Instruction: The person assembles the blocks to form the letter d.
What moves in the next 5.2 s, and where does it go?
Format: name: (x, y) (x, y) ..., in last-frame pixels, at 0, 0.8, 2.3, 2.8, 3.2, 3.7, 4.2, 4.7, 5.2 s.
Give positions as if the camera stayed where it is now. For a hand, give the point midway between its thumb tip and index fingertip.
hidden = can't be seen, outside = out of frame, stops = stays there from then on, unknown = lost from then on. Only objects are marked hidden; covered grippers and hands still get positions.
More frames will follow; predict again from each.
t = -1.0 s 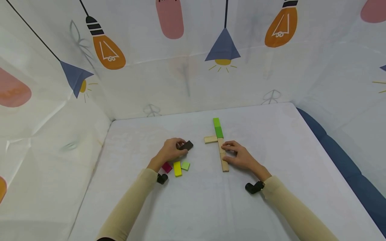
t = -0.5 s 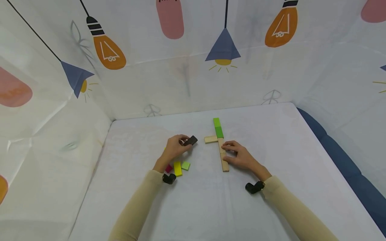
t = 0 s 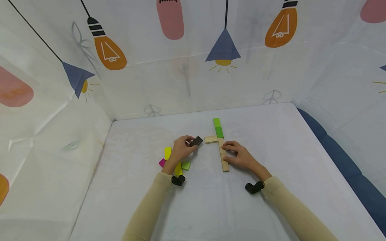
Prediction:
left hand: (196, 144) (199, 145) (171, 152) (167, 151) (166, 150) (165, 150) (165, 150) (168, 149) (175, 150)

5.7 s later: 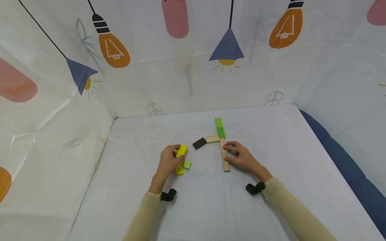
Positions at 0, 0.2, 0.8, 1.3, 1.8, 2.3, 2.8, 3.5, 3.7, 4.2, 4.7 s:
yellow rectangular block: (182, 151) (184, 152) (190, 153) stops
small light green square block: (187, 165) (187, 165) (187, 165) (187, 165) (187, 165) (187, 165) (187, 165) (187, 165) (184, 164) (184, 164) (179, 162)
left hand: (182, 152) (186, 152) (192, 154) (191, 153) (192, 153) (187, 155) (180, 162) (181, 162) (175, 161) (174, 158) (171, 157)

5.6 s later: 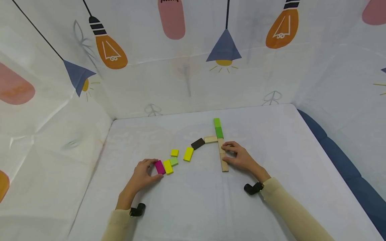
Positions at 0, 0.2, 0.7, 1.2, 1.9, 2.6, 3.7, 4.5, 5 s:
magenta rectangular block: (160, 167) (160, 167) (164, 164) (181, 166) (189, 168) stops
left hand: (159, 169) (159, 169) (164, 167) (181, 169) (189, 170) (188, 171) (169, 168) (170, 168) (164, 168)

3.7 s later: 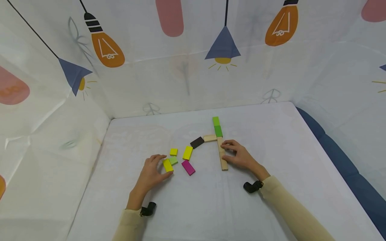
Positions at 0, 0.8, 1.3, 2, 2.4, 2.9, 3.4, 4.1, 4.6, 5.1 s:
yellow rectangular block: (168, 166) (167, 165) (164, 165) (163, 164) (163, 163) (162, 164) (162, 164) (162, 164) (160, 166) (159, 167)
left hand: (169, 167) (169, 168) (163, 167) (162, 166) (163, 165) (163, 164) (163, 165) (162, 166) (161, 167) (159, 169)

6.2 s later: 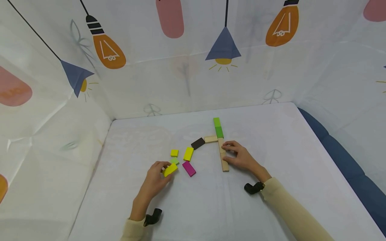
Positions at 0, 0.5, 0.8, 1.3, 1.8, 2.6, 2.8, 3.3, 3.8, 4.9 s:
yellow rectangular block: (171, 170) (186, 169) (195, 172) (203, 174) (204, 175) stops
left hand: (171, 172) (187, 173) (197, 176) (205, 178) (205, 179) (205, 180) (206, 178) (194, 164) (178, 153) (177, 154)

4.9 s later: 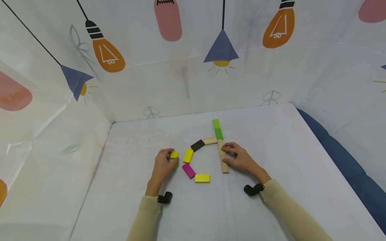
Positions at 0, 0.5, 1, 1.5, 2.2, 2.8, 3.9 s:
small yellow square block: (174, 155) (175, 155) (177, 154) (189, 159) (207, 170) (214, 177) (214, 177)
left hand: (176, 156) (176, 156) (178, 154) (191, 160) (209, 173) (217, 179) (216, 179)

